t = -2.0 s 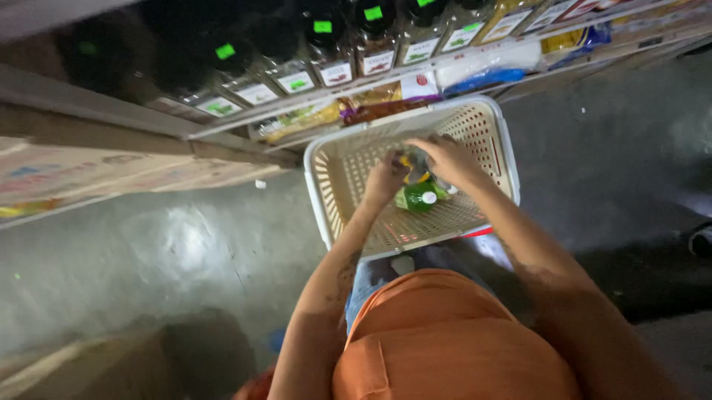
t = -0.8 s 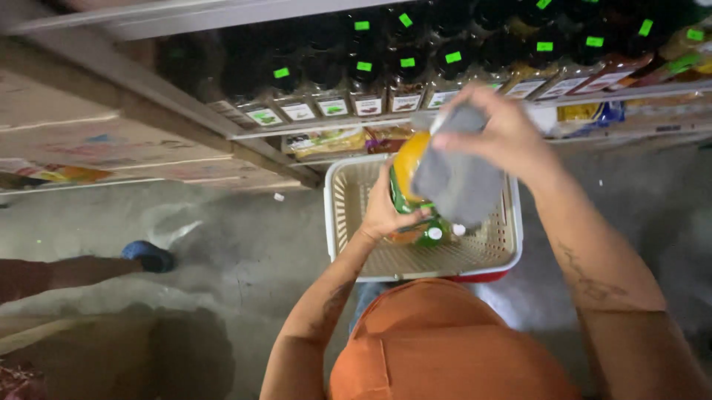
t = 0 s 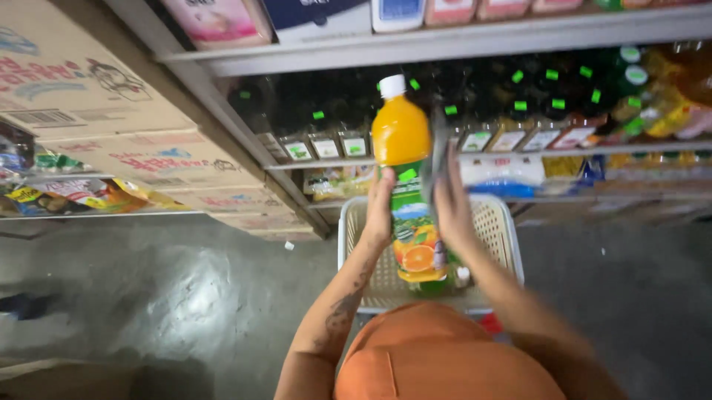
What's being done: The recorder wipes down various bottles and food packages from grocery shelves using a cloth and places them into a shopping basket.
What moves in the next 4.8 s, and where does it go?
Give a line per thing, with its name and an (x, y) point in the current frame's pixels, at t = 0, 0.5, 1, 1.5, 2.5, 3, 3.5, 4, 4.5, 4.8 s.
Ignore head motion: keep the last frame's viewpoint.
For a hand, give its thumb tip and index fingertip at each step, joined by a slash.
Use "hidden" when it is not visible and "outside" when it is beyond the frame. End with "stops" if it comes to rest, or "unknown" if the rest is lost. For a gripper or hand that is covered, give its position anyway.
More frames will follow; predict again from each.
orange juice drink bottle: (408, 189) (401, 187) (407, 183) (410, 160) (412, 162) (402, 178) (401, 153) (403, 179) outside hidden
gray cleaning cloth: (436, 156) (432, 208) (443, 253) (435, 208) (439, 258) (420, 135) (458, 225) (467, 225) (438, 134) hidden
left hand: (391, 173)/(383, 154) (377, 174)/(382, 155) (378, 185)/(392, 155) (388, 179)/(386, 136) (357, 163)/(389, 142) (383, 189)/(408, 173) (359, 155)/(385, 142) (354, 175)/(397, 155) unknown
right hand: (439, 183)/(450, 148) (439, 202)/(449, 162) (449, 211)/(419, 212) (453, 228)/(463, 156) (457, 196)/(432, 190) (408, 170)/(428, 103) (472, 197)/(449, 173) (466, 181)/(467, 159) (428, 66)/outside unknown

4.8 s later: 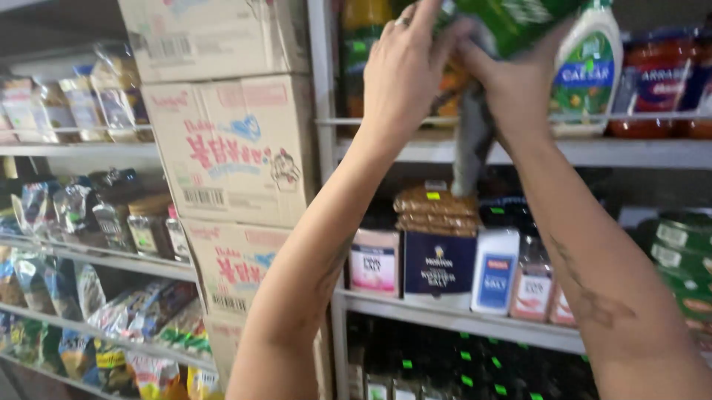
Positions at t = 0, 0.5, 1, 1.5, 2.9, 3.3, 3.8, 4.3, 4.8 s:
orange juice drink bottle: (501, 28) (429, 20) (393, 30) (354, 33) hidden hidden hidden hidden hidden
gray cleaning cloth: (472, 133) (414, 124) (415, 119) (407, 118) (441, 262) outside outside outside outside
left hand: (461, 30)/outside (394, 39)/(385, 18) (369, 54)/(363, 52) (355, 87)/(339, 53) (434, 281)/(420, 254) outside outside outside outside
right hand: (460, 53)/(536, 4) (393, 59)/(424, 36) (379, 67)/(381, 56) (358, 66)/(377, 52) (431, 260)/(435, 244) outside outside outside outside

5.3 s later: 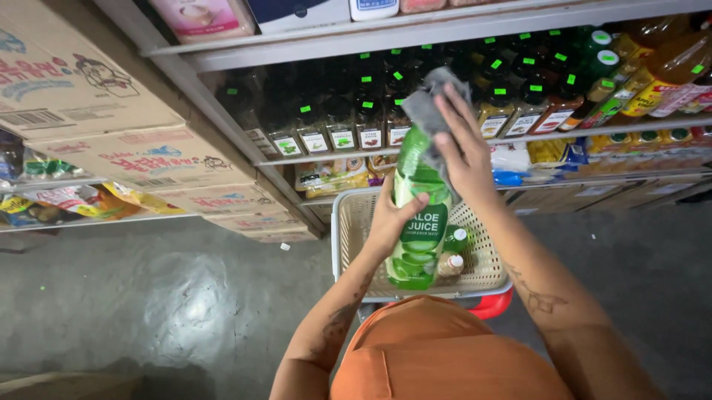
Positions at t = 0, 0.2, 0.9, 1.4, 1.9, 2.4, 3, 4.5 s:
gray cleaning cloth: (434, 109) (437, 201) (447, 237) (431, 120) (429, 189) (426, 209) (428, 217) (425, 154)
green aloe juice bottle: (421, 209) (407, 179) (410, 155) (411, 183) (394, 169) (396, 125) (383, 150) (399, 152)
left hand: (428, 200)/(405, 171) (402, 171)/(389, 150) (379, 158)/(382, 137) (397, 176)/(399, 160) (374, 171)/(377, 152) (395, 144)/(374, 109) (352, 161)/(375, 135) (378, 149)/(381, 127)
right hand: (439, 136)/(440, 98) (427, 228)/(446, 186) (437, 226)/(439, 190) (443, 91)/(435, 63) (433, 149)/(425, 134) (435, 192)/(436, 164) (432, 209)/(440, 167) (395, 203)/(425, 149)

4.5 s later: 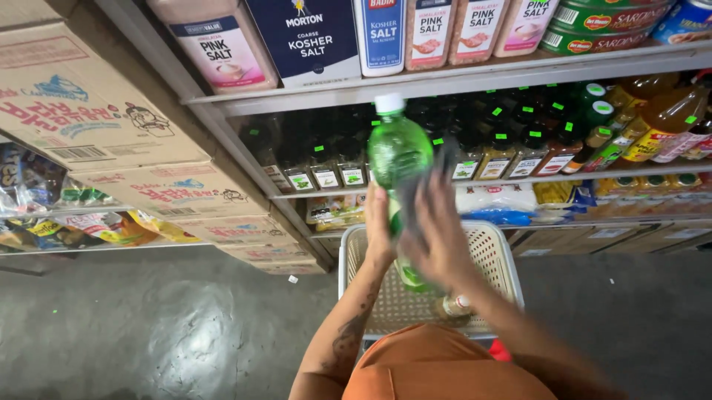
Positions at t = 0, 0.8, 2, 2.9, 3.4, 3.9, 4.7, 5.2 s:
gray cleaning cloth: (423, 194) (458, 273) (439, 267) outside outside outside outside outside
green aloe juice bottle: (402, 191) (390, 193) (383, 201) hidden hidden outside outside outside
left hand: (381, 189)/(385, 169) (335, 196)/(367, 169) (340, 192)/(370, 172) unknown
right hand: (395, 239)/(422, 190) (480, 208)/(447, 204) (430, 206)/(427, 169) unknown

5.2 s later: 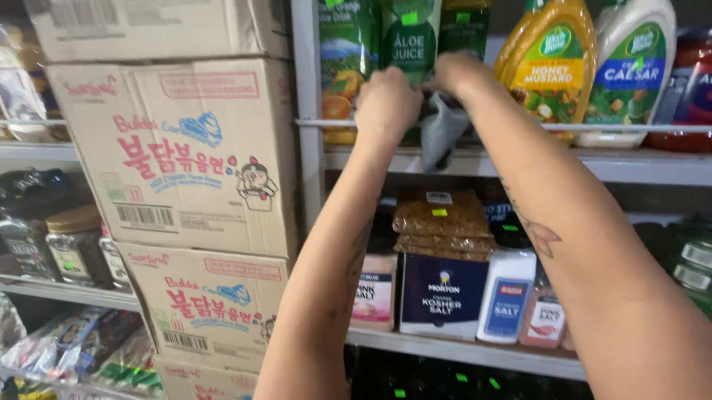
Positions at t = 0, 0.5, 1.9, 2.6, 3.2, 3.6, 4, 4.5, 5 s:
gray cleaning cloth: (443, 131) (623, 391) outside outside outside outside outside outside outside
left hand: (415, 86)/(396, 86) (553, 338)/(531, 297) outside outside outside outside outside outside outside
right hand: (419, 93)/(440, 75) (551, 327)/(556, 317) outside outside/(550, 393) outside outside outside outside outside

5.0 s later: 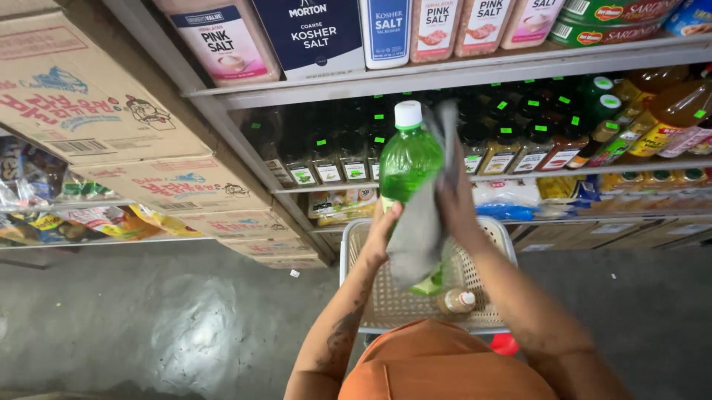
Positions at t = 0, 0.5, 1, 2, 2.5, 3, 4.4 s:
gray cleaning cloth: (425, 217) (435, 271) (434, 216) (431, 246) (429, 251) (487, 264) (472, 199)
green aloe juice bottle: (414, 194) (401, 179) (420, 197) (385, 174) (386, 184) (394, 197) (414, 168)
left hand: (395, 206)/(396, 186) (378, 187)/(371, 153) (416, 202)/(400, 173) (370, 186)/(384, 164) (358, 196)/(382, 171) (332, 199)/(369, 159) (413, 186)/(385, 141)
right hand: (434, 186)/(451, 143) (444, 217)/(431, 204) (445, 164)/(459, 114) (416, 232)/(445, 175) (440, 220)/(440, 197) (452, 232)/(472, 195) (438, 239)/(464, 194)

